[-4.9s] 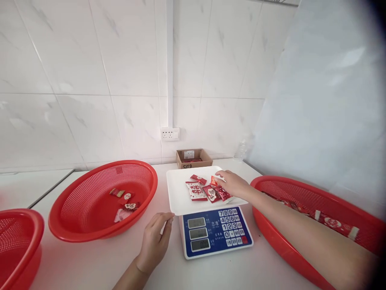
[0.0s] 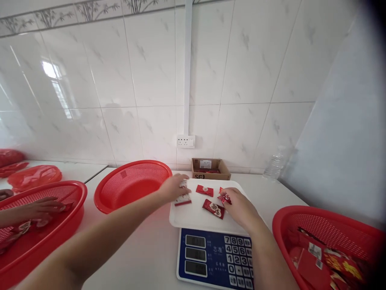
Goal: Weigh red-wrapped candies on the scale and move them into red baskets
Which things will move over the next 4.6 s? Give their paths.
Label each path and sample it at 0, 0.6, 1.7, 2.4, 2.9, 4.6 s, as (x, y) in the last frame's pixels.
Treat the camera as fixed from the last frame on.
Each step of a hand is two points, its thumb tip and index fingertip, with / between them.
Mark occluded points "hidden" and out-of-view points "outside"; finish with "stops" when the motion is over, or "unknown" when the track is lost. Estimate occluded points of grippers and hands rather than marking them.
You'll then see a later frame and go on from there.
white and red candy packet: (183, 198) (159, 195) stops
bunch of red-wrapped candies: (217, 203) (215, 202) (214, 193) (190, 192) hidden (142, 189)
left hand: (189, 190)/(188, 179) (211, 198)/(215, 189) (214, 173)/(215, 195) (199, 195)/(196, 193) (152, 187)/(146, 170) (182, 207)/(182, 193)
right hand: (226, 200)/(220, 198) (213, 210)/(211, 204) (216, 193)/(217, 188) (178, 208)/(195, 177) (277, 225)/(274, 196) outside

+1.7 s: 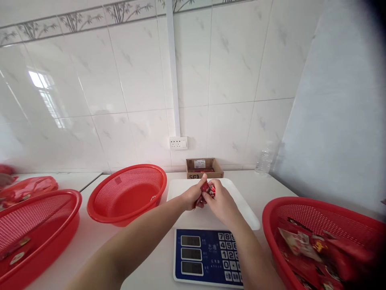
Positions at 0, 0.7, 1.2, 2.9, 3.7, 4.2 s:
bunch of red-wrapped candies: (207, 192) (184, 192) hidden (137, 194) stops
left hand: (204, 172)/(207, 193) (188, 194)/(186, 193) (145, 190)/(139, 174) (174, 208)/(175, 194) (175, 210)/(176, 196) (175, 213)/(176, 197)
right hand: (207, 191)/(207, 186) (169, 209)/(184, 177) (260, 216)/(257, 189) outside/(335, 278) outside outside/(325, 276)

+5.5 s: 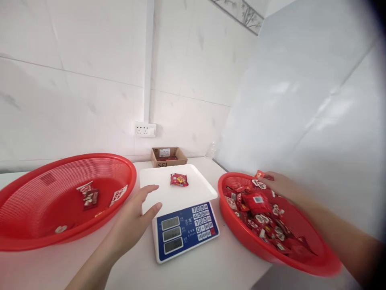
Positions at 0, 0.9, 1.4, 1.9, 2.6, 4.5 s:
handful of small red candies: (261, 180) (189, 187) (189, 188) (189, 188) (176, 194) (180, 194)
right hand: (256, 177)/(257, 181) (188, 183)/(188, 181) (193, 176)/(191, 174) (185, 168)/(182, 165) (177, 198)/(170, 185) (244, 209)/(240, 199)

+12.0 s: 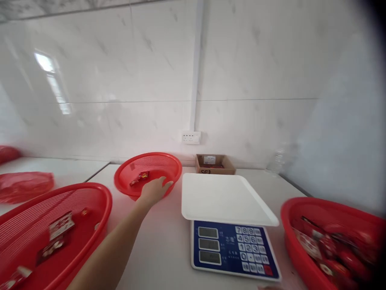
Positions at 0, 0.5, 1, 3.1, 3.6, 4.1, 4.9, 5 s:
left hand: (168, 181)/(164, 179) (175, 188)/(173, 178) (175, 188)/(173, 178) (173, 190)/(172, 182) stops

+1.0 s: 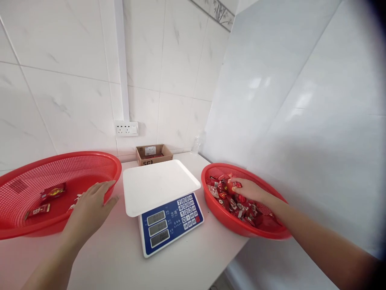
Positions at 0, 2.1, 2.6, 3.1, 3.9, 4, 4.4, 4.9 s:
handful of red and orange candies: hidden hidden hidden hidden (160, 173) (161, 173) (163, 177) (151, 181)

